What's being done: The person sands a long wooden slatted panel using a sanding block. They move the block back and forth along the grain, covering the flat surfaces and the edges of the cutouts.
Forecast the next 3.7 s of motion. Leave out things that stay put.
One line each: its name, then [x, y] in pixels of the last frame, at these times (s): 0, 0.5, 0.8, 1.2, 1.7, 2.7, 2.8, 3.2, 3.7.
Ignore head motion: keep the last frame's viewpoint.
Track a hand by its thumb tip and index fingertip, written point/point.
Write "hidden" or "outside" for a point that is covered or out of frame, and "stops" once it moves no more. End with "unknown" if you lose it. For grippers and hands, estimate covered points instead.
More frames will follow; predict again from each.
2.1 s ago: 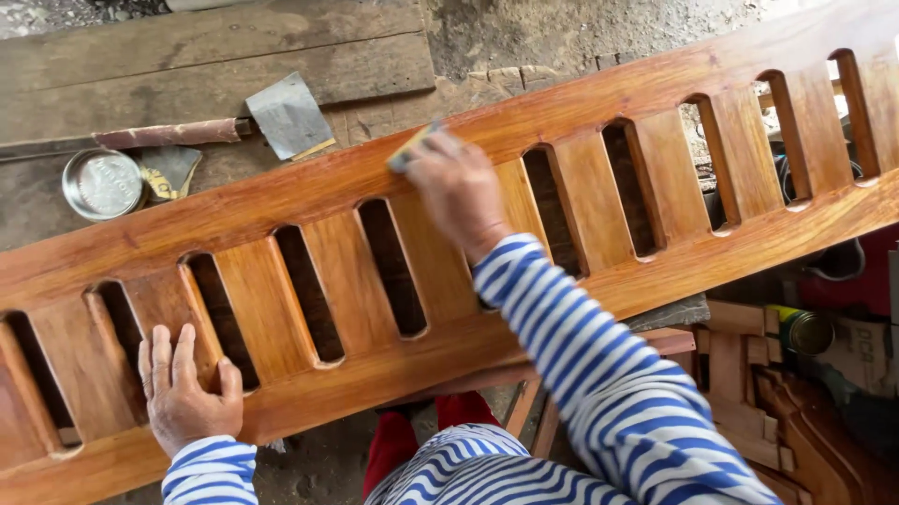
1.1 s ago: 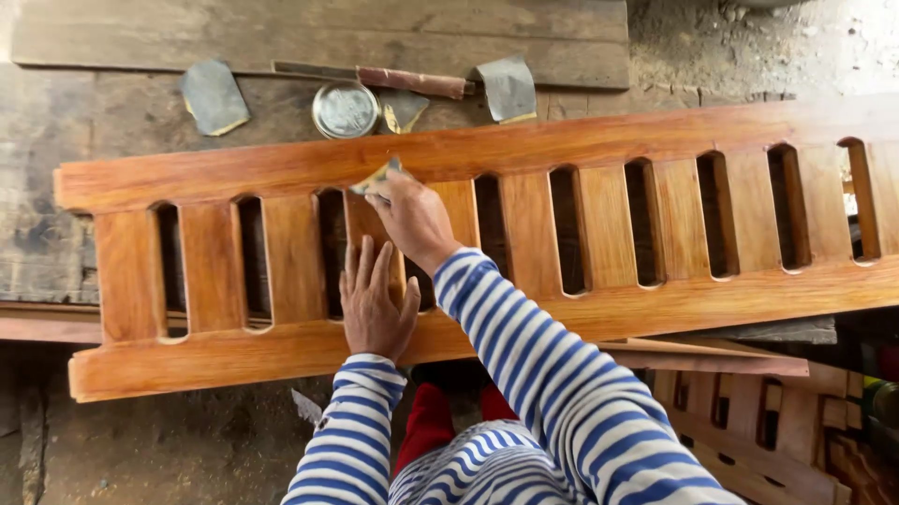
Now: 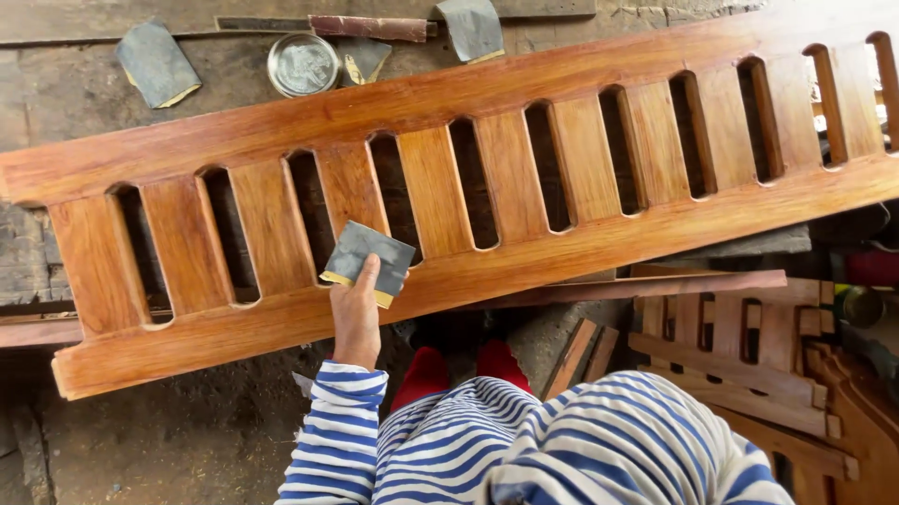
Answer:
gray sandpaper-wrapped sanding block: [369, 262] [291, 174] [303, 136] [444, 129] [446, 110] [526, 123] [484, 124] [196, 167] [342, 126]
left hand: [374, 252]/[374, 246] [290, 190]/[284, 154] [319, 158]/[319, 125] [445, 144]/[459, 120] [460, 118]/[452, 100] [534, 153]/[544, 117] [480, 151]/[502, 116] [229, 163]/[226, 149] [353, 123]/[367, 124]

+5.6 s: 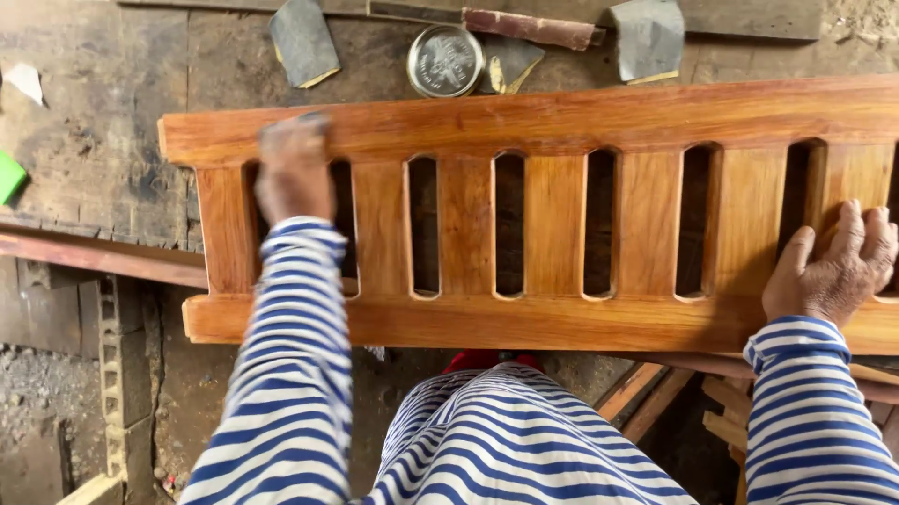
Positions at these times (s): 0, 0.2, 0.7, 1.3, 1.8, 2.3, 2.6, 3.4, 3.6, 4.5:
gray sandpaper-wrapped sanding block: [295, 136] [291, 130] [680, 116] [530, 119] [655, 100] [579, 116] [797, 98] [308, 147] [397, 149] [542, 119]
left hand: [315, 147]/[314, 127] [322, 135]/[314, 123] [671, 152]/[698, 123] [550, 139]/[551, 122] [673, 125]/[680, 106] [595, 136]/[600, 124] [815, 132]/[825, 104] [329, 171]/[333, 148] [404, 180]/[418, 158] [515, 143]/[566, 133]
right hand: [808, 232]/[849, 205] [807, 232]/[851, 204] [807, 234]/[851, 205] [798, 229]/[856, 200] [792, 226]/[845, 199] [788, 223]/[847, 197] [800, 222]/[852, 196] [659, 262]/[715, 248] [654, 260]/[715, 245] [658, 257]/[717, 239]

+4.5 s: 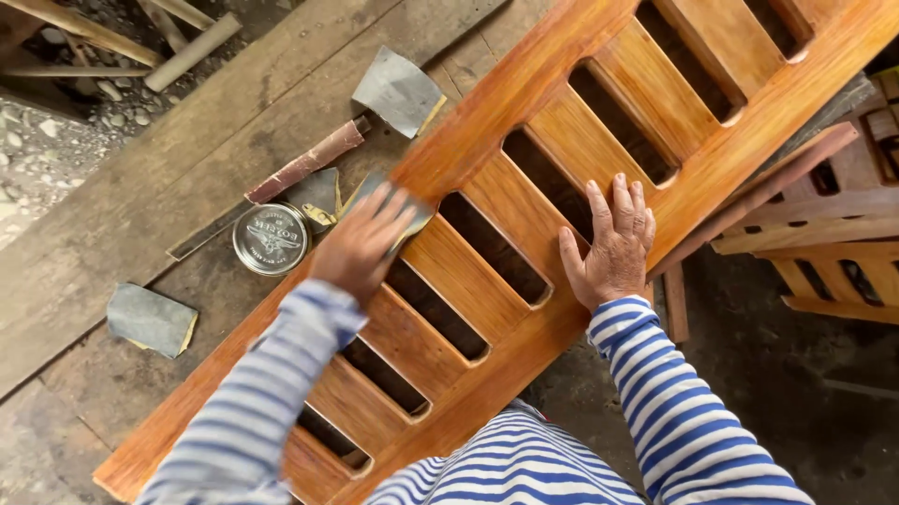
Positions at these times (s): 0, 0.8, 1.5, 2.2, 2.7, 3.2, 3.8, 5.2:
gray sandpaper-wrapped sanding block: [389, 212] [572, 40] [441, 166] [238, 374] [230, 343] [236, 327] [275, 338] [412, 206]
left hand: [387, 242]/[415, 208] [578, 61]/[584, 53] [457, 200]/[471, 170] [269, 364]/[255, 348] [258, 337]/[238, 326] [269, 318]/[255, 303] [296, 353]/[301, 325] [419, 234]/[438, 205]
right hand: [562, 232]/[589, 186] [564, 227]/[592, 182] [562, 232]/[591, 183] [570, 227]/[598, 181] [572, 232]/[593, 193] [518, 271]/[563, 228] [527, 260]/[559, 226] [538, 257]/[562, 227]

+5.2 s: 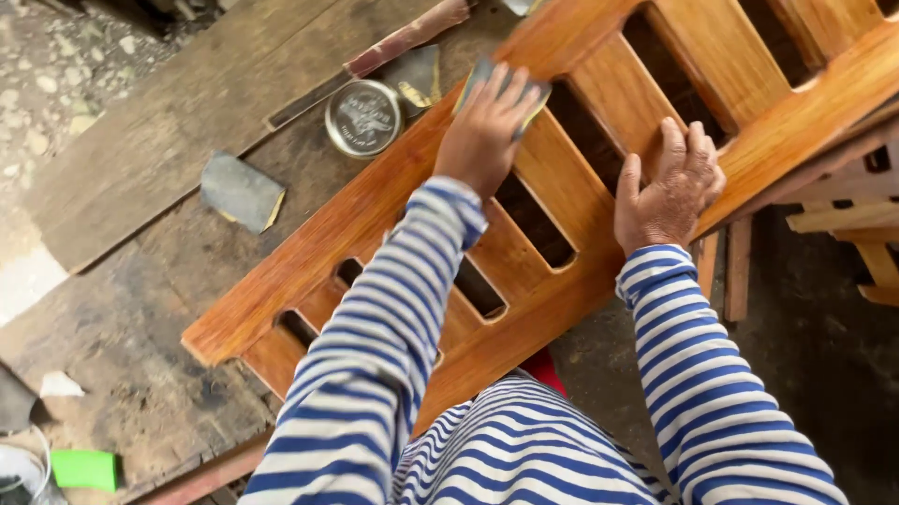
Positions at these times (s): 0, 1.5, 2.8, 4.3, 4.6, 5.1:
gray sandpaper-wrapped sanding block: [501, 95] [523, 207] [416, 156] [429, 154] [243, 331] [367, 202]
left hand: [504, 129]/[531, 95] [399, 345]/[399, 332] [299, 372]/[264, 361] [284, 396]/[270, 392] [268, 426]/[260, 404] [269, 419]/[260, 401]
right hand: [632, 159]/[666, 123] [526, 212]/[538, 208] [412, 170]/[419, 159] [426, 168]/[429, 150] [247, 331]/[234, 330] [353, 210]/[368, 195]

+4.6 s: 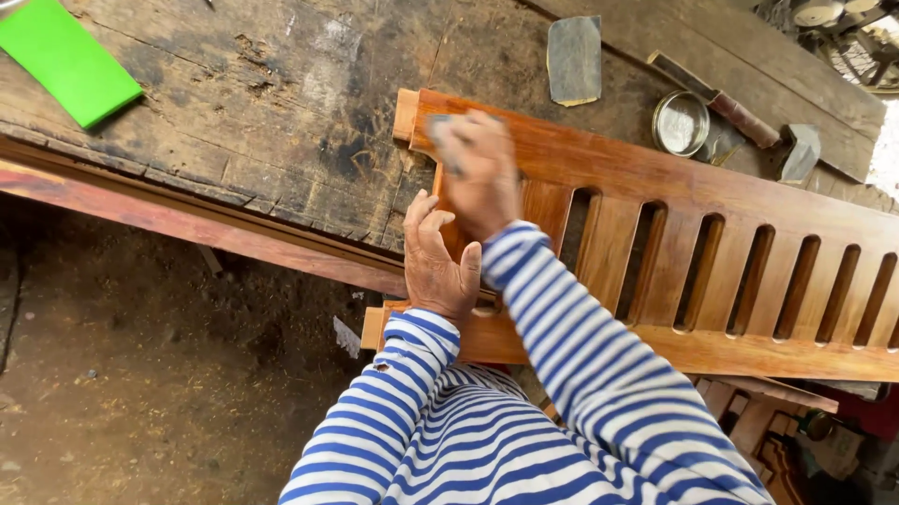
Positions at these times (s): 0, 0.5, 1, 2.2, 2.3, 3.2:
gray sandpaper-wrapped sanding block: [449, 140] [655, 169] [451, 132] [712, 183] [701, 184] [671, 186]
right hand: [448, 144]/[446, 131] [647, 164]/[649, 165] [447, 142]/[444, 126] [696, 187]/[701, 174] [685, 191]/[695, 179] [654, 187]/[652, 189]

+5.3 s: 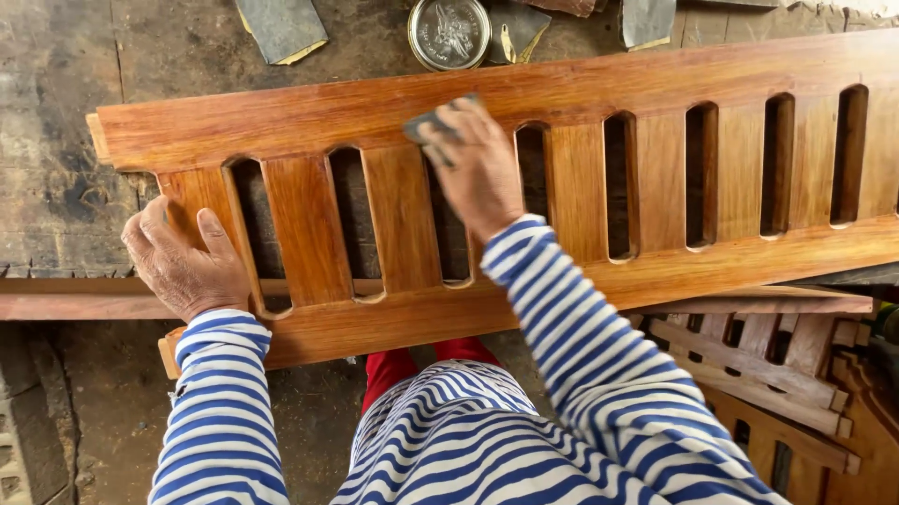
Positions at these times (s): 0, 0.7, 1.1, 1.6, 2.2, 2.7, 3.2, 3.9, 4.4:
gray sandpaper-wrapped sanding block: [442, 123] [428, 111] [253, 210] [280, 258] [149, 169] [311, 161] [351, 147] [268, 133] [247, 129]
left hand: [202, 211]/[170, 198] [206, 217]/[160, 199] [228, 240]/[194, 212] [237, 256]/[261, 236] [170, 185]/[168, 147] [328, 185]/[333, 161] [369, 171]/[370, 150] [292, 150]/[304, 143] [270, 154]/[272, 131]
right hand: [449, 128]/[456, 117] [429, 120]/[433, 117] [245, 186]/[250, 185] [300, 232]/[289, 224] [535, 192]/[538, 172] [525, 206]/[537, 187] [517, 201]/[536, 180] stops

